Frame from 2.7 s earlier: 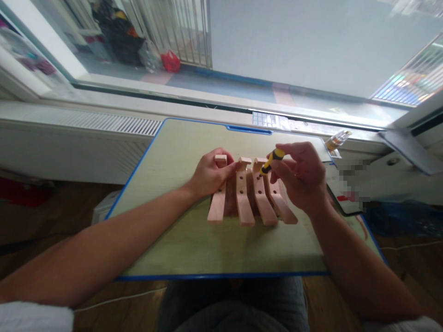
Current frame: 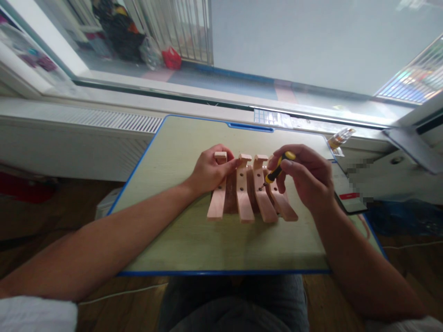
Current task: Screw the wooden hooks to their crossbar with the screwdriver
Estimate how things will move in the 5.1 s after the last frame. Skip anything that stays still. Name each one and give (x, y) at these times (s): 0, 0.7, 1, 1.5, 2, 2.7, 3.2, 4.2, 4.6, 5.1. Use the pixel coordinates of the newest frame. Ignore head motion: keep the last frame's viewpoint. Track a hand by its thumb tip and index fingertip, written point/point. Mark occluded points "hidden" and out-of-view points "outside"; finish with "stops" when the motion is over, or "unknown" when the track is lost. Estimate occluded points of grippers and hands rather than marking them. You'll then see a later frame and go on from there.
yellow and black screwdriver: (278, 170) (275, 171) (273, 172) (277, 172) (273, 172) (272, 174) (278, 172) (259, 173) stops
right hand: (281, 164)/(276, 157) (280, 170)/(271, 159) (277, 173)/(268, 161) (267, 176)/(279, 158) (284, 164)/(272, 154) (282, 166)/(274, 161) (278, 173)/(278, 162) (263, 180)/(258, 167) (260, 182)/(256, 170) (255, 182)/(253, 169)

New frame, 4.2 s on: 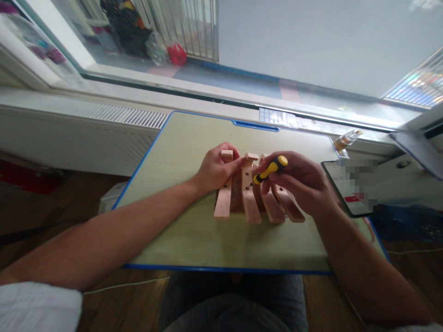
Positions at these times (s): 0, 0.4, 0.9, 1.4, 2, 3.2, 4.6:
right hand: (270, 179)/(266, 165) (268, 181)/(264, 168) (262, 181)/(260, 167) (263, 184)/(263, 169) (269, 171)/(270, 155) (272, 172)/(267, 144) (270, 170)/(269, 146)

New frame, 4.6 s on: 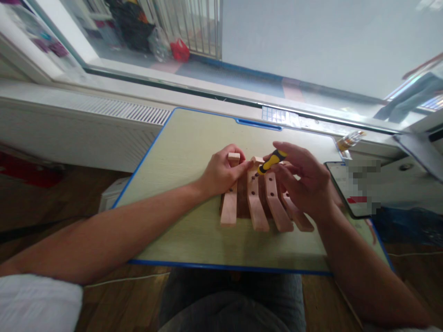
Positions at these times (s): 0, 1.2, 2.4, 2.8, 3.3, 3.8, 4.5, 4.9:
yellow and black screwdriver: (270, 162) (272, 162) (238, 158) (235, 161) (238, 159) (230, 163) stops
left hand: (256, 164)/(243, 164) (254, 164)/(244, 163) (235, 168)/(227, 170) stops
right hand: (275, 170)/(274, 145) (267, 165)/(281, 155) (238, 164)/(240, 148) (235, 167)/(231, 153) (235, 163)/(235, 147) (244, 162)/(219, 153) (236, 162)/(231, 153) (239, 160)/(223, 147)

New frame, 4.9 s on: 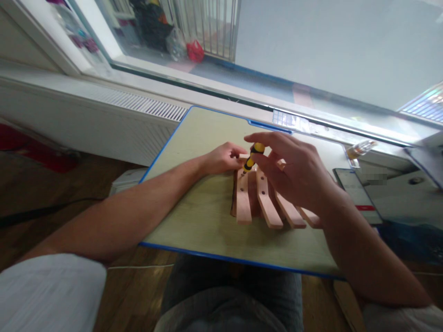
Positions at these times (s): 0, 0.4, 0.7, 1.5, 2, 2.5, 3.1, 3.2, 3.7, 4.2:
right hand: (259, 157)/(245, 145) (259, 160)/(242, 144) (254, 162)/(248, 151) (264, 157)/(244, 136) (253, 161)/(261, 157) (254, 162)/(254, 152) (266, 158)/(254, 149) (260, 158)/(261, 152) (267, 157)/(256, 143) (260, 164)/(254, 152)

